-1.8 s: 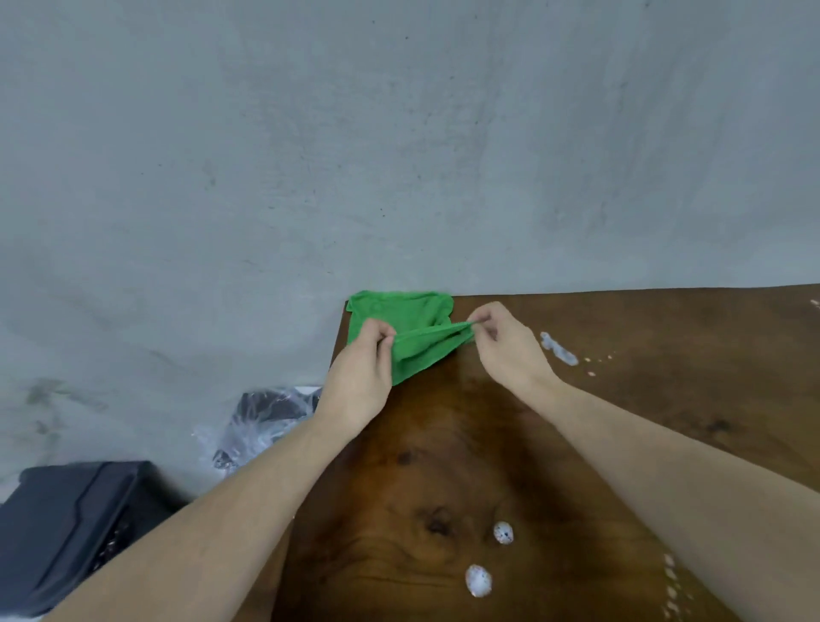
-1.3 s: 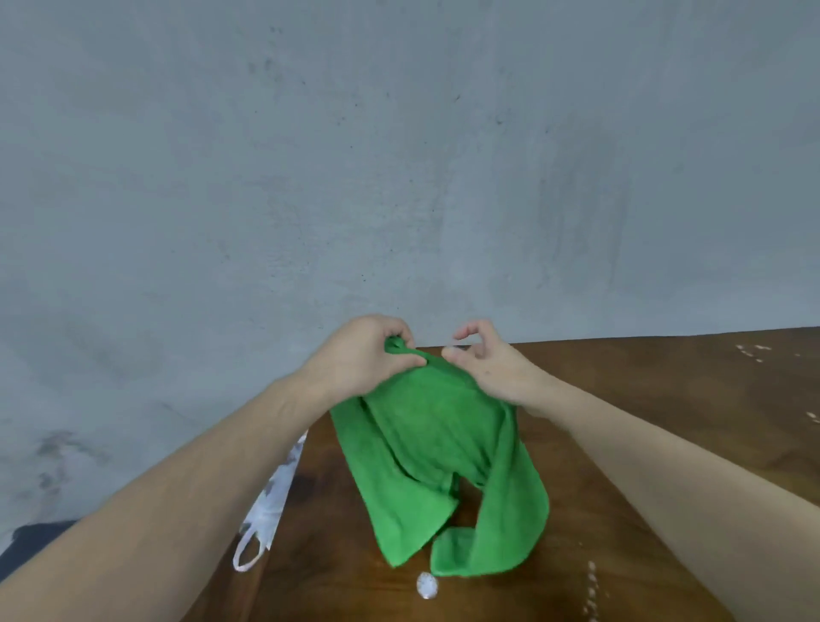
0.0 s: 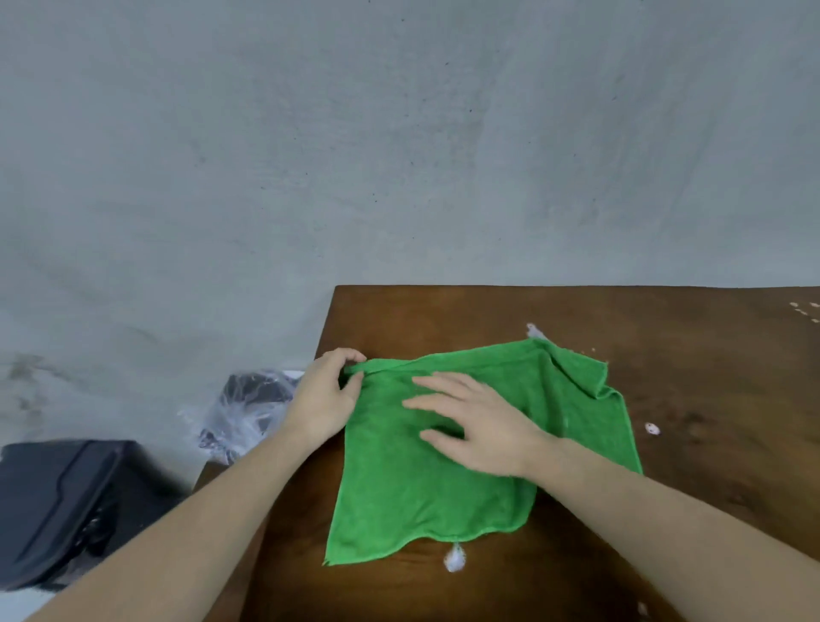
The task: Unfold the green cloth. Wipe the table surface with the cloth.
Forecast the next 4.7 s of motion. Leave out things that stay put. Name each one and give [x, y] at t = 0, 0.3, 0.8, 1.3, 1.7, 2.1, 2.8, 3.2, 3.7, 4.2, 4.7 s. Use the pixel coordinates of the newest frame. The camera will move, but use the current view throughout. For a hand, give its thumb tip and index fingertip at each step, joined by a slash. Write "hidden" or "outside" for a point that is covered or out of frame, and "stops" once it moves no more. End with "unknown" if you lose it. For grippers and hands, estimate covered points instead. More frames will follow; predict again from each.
green cloth: [471, 442] [471, 407] [416, 320] [399, 316] [400, 385] [446, 466] outside outside outside outside [526, 379]
left hand: [359, 379]/[368, 365] [326, 378]/[317, 355] [312, 358]/[312, 352] [303, 358]/[319, 355] [281, 429]/[299, 423] [266, 550]/[272, 505] outside outside outside [360, 578]/[361, 512] [410, 437]/[400, 402]
right hand: [423, 434]/[402, 404] [380, 424]/[364, 390] [347, 319]/[346, 295] [339, 313]/[336, 293] [333, 424]/[325, 385] [394, 499]/[371, 450] outside outside/[276, 607] outside outside/[410, 603] [482, 372]/[472, 345]

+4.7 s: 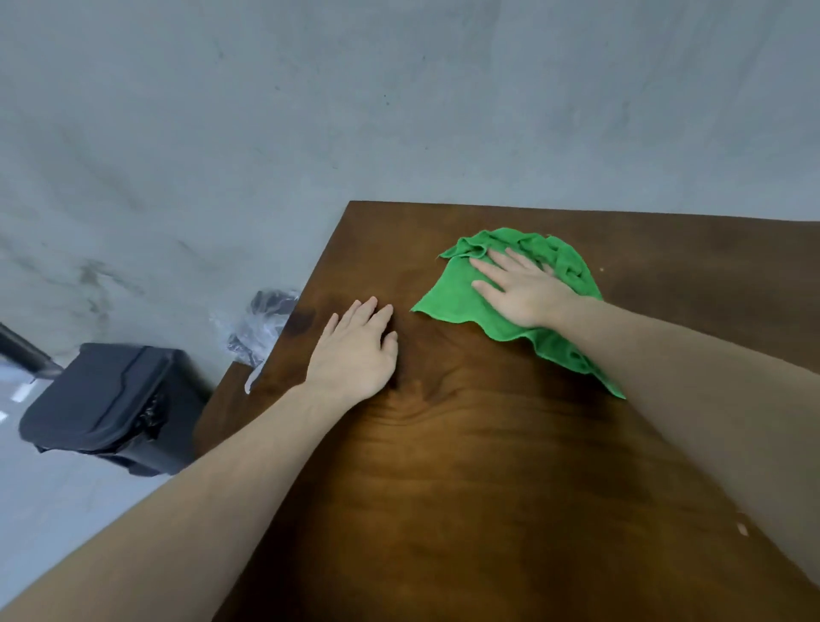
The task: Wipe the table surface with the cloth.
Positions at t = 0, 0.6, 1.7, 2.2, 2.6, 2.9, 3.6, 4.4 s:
green cloth: [523, 292] [502, 270] [586, 263] [615, 465] [756, 595] outside [776, 548] [639, 264]
left hand: [393, 328]/[390, 300] [417, 306]/[403, 292] [421, 308]/[409, 292] [459, 407]/[456, 366] [504, 548]/[498, 471] [500, 560]/[500, 486] [588, 431]/[576, 386] [647, 311]/[610, 273]
right hand: [476, 281]/[473, 259] [432, 263]/[419, 245] [533, 242]/[532, 222] [517, 466]/[499, 400] [644, 557]/[631, 470] outside/[550, 526] [664, 506]/[624, 437] [591, 257]/[563, 240]

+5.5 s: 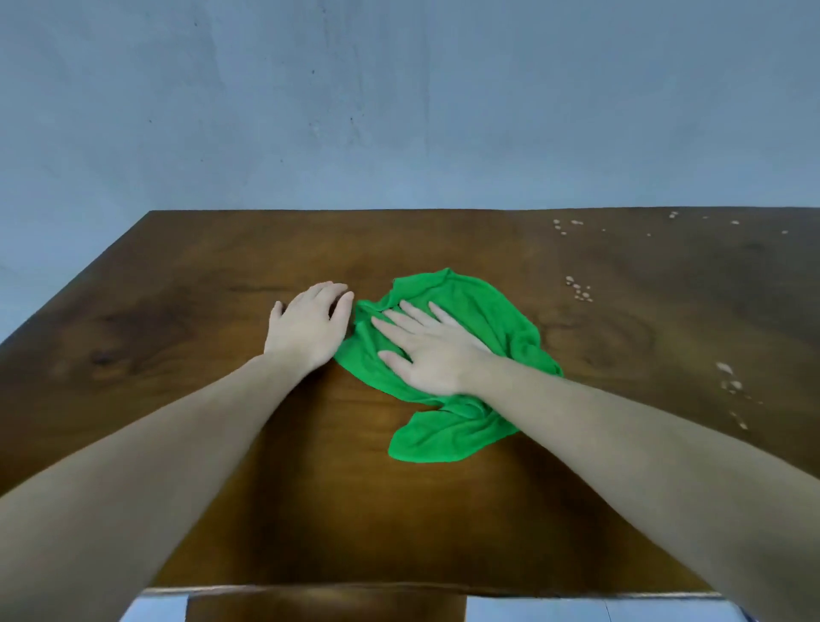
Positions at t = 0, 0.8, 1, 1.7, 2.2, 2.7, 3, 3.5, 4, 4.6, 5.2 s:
green cloth: [455, 353] [537, 540] [607, 558] [543, 330] [522, 259] [559, 242] [600, 255] [632, 367] [699, 457] [815, 529] [708, 341]
left hand: [348, 292]/[348, 288] [365, 464]/[367, 421] [399, 466]/[400, 421] [473, 295]/[460, 282] [492, 268]/[471, 249] [497, 271]/[478, 254] [495, 273]/[476, 257] [539, 330]/[524, 307] [558, 432]/[546, 389] [579, 427]/[556, 390] [618, 304]/[602, 283]
right hand: [381, 350]/[375, 315] [436, 559]/[408, 495] [528, 562]/[493, 495] [484, 316]/[468, 288] [464, 238]/[456, 220] [526, 229]/[512, 214] [561, 232]/[563, 217] [576, 360]/[551, 322] [607, 436]/[598, 380] [747, 521]/[695, 450] [647, 316]/[617, 290]

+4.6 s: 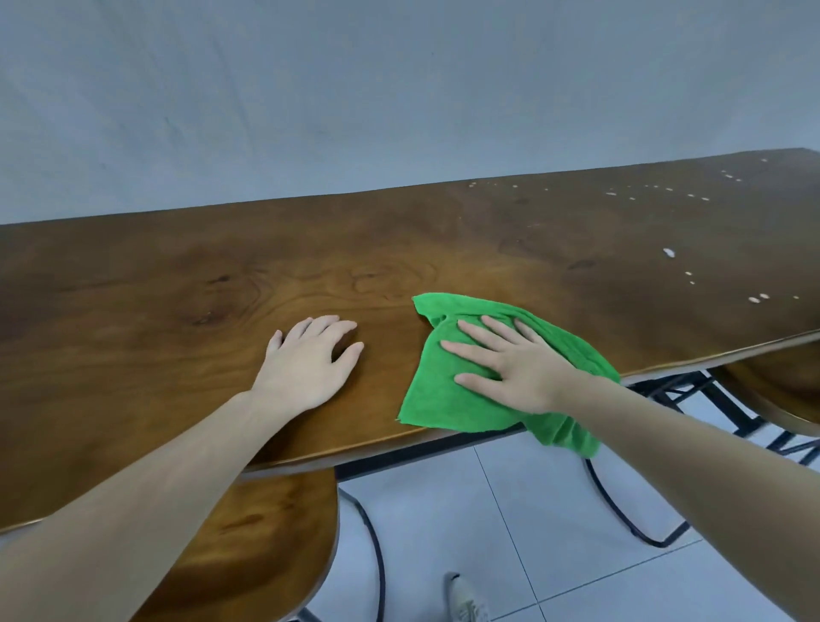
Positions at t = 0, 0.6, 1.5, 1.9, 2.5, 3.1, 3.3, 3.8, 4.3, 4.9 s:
green cloth: [502, 369] [480, 272] [464, 215] [490, 205] [509, 237] [564, 337] [597, 346] [677, 347] [626, 300] [592, 227]
left hand: [360, 340]/[354, 321] [413, 253]/[406, 240] [425, 217]/[408, 207] [425, 218]/[408, 209] [426, 219]/[415, 218] [510, 306]/[496, 310] [524, 337]/[511, 317] [541, 338]/[525, 314] [546, 269]/[531, 255] [525, 222]/[507, 214]
right hand: [460, 374]/[441, 340] [432, 259]/[416, 244] [428, 198]/[420, 187] [464, 192]/[451, 185] [470, 228]/[465, 211] [518, 347]/[490, 324] [571, 366]/[538, 338] [608, 333]/[594, 304] [580, 293]/[551, 274] [554, 217]/[537, 204]

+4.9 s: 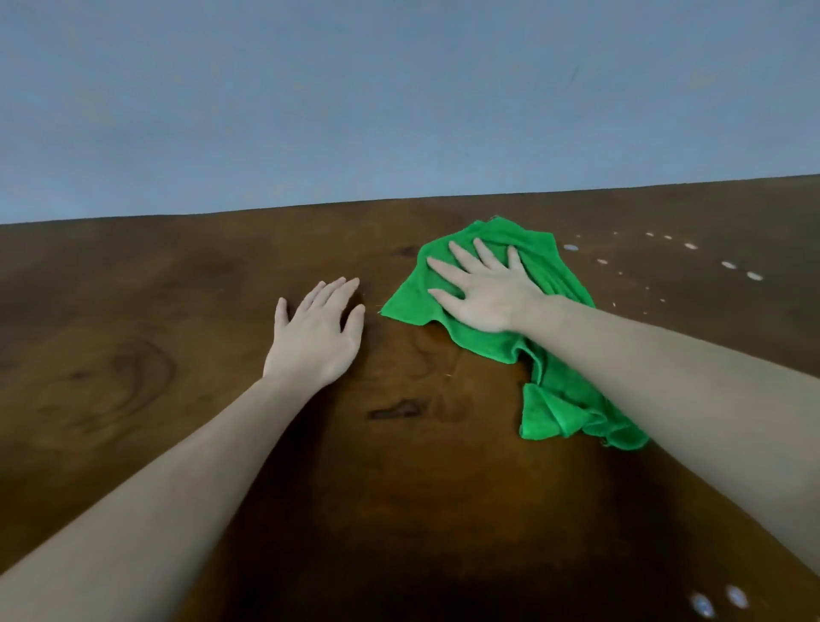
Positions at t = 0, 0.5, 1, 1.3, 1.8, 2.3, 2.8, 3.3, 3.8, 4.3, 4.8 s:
green cloth: [506, 308] [465, 304] [512, 240] [566, 243] [535, 378] outside outside outside [697, 399] [653, 260] [660, 235]
left hand: [359, 303]/[354, 277] [368, 299]/[363, 283] [375, 309]/[366, 283] [373, 311]/[365, 286] [385, 323]/[373, 296] [445, 497]/[436, 433] outside/[460, 561] [540, 602]/[540, 521] [587, 365]/[564, 331] [591, 273]/[567, 250] [614, 260]/[586, 242]
right hand: [431, 289]/[429, 257] [408, 313]/[378, 288] [466, 218]/[461, 200] [521, 225]/[521, 204] [468, 369]/[458, 318] outside/[490, 582] [570, 614]/[567, 497] outside/[661, 569] [615, 390]/[578, 335] [597, 242]/[576, 218] [615, 208]/[595, 190]

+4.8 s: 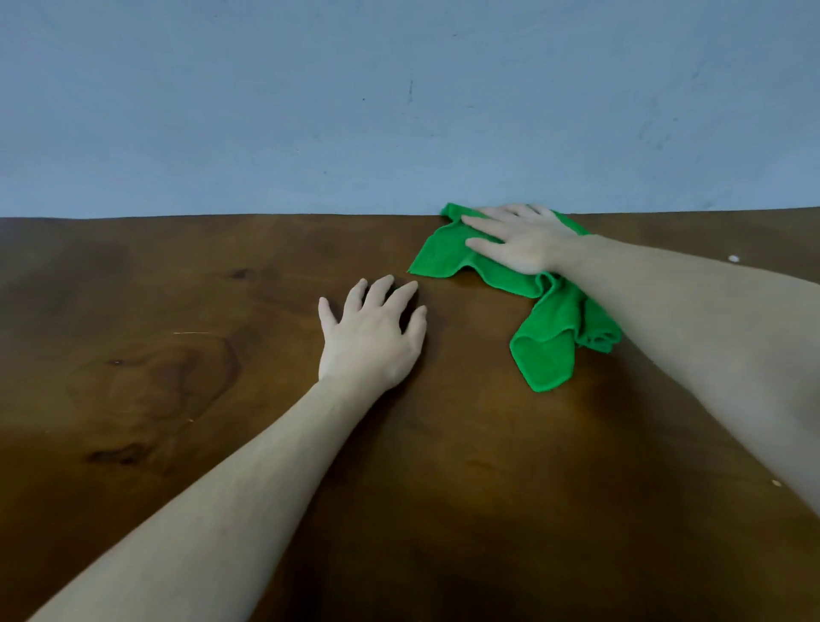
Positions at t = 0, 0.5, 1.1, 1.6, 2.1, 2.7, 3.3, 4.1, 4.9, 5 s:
green cloth: [528, 272] [550, 308] [543, 581] outside outside outside [646, 338] [670, 297] [794, 500] [800, 580]
left hand: [423, 303]/[415, 277] [419, 302]/[413, 281] [402, 487]/[423, 448] outside outside [531, 562]/[532, 504] [559, 321]/[534, 292] [574, 334]/[547, 303] [603, 429]/[575, 380] [608, 472]/[581, 424]
right hand: [471, 239]/[466, 215] [487, 293]/[487, 258] [446, 546]/[428, 455] outside outside outside [558, 319]/[538, 274] [597, 279]/[586, 240] [695, 500]/[653, 408] [693, 580]/[653, 460]

